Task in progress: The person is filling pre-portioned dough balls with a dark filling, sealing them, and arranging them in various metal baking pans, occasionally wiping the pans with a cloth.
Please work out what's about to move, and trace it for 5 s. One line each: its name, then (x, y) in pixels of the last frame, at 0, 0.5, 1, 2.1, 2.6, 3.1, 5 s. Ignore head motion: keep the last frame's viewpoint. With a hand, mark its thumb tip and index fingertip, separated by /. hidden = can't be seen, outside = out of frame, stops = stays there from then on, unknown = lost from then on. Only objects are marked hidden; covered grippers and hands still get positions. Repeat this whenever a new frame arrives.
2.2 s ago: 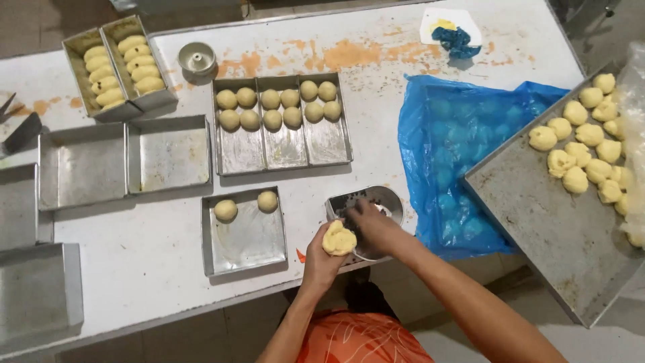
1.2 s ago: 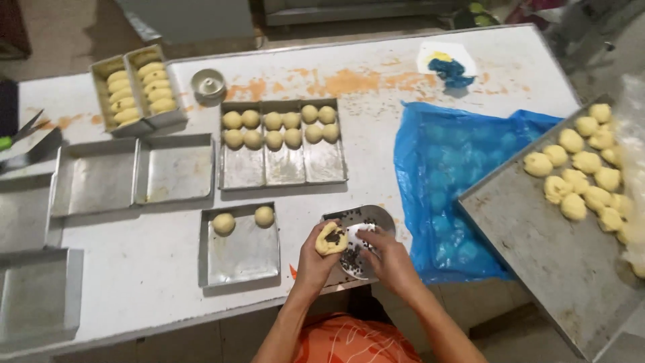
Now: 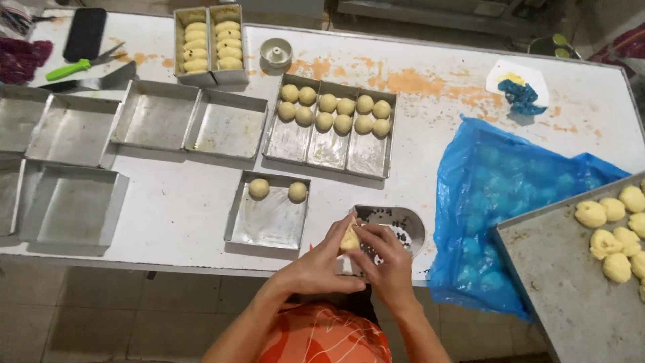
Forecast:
yellow dough ball: (350, 238) (366, 245) (359, 254) (363, 260) (325, 267) (327, 269) hidden
left hand: (364, 285)/(355, 211) (388, 247)/(366, 202) (334, 227)/(373, 239) (371, 258)/(368, 247) (328, 263)/(328, 249) (334, 266)/(334, 254) (333, 245)/(330, 224)
right hand: (350, 248)/(355, 228) (382, 264)/(380, 249) (379, 268)/(370, 251) (375, 275)/(370, 253) (336, 261)/(330, 249) (338, 272)/(335, 261) outside

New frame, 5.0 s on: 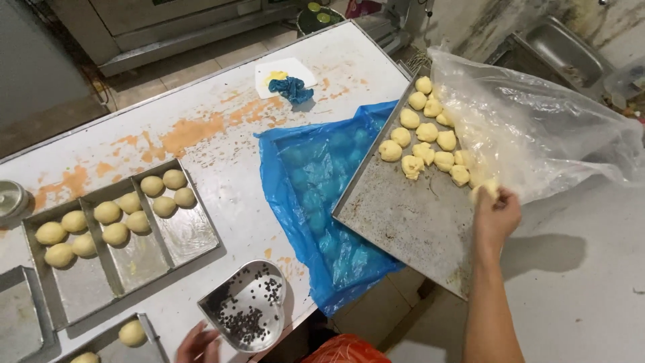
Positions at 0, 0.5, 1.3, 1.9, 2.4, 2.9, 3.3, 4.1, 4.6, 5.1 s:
yellow dough ball: (486, 191) (282, 315) outside (209, 353) (241, 341) (241, 329) (243, 321) (236, 343) (220, 362) outside
left hand: (217, 343)/(201, 325) (259, 296)/(275, 304) outside/(224, 325) (231, 347)/(207, 323) (260, 331)/(236, 313) (257, 331)/(228, 301) (260, 328)/(247, 286) (262, 331)/(229, 304) (238, 351)/(215, 325) outside/(205, 341)
right hand: (484, 188)/(493, 190) (292, 292)/(299, 276) (270, 360)/(262, 357) (254, 349)/(241, 324) (270, 317)/(259, 319) (242, 316)/(235, 302) (245, 320)/(240, 311) (251, 333)/(239, 323) (228, 336)/(229, 312) outside/(204, 362)

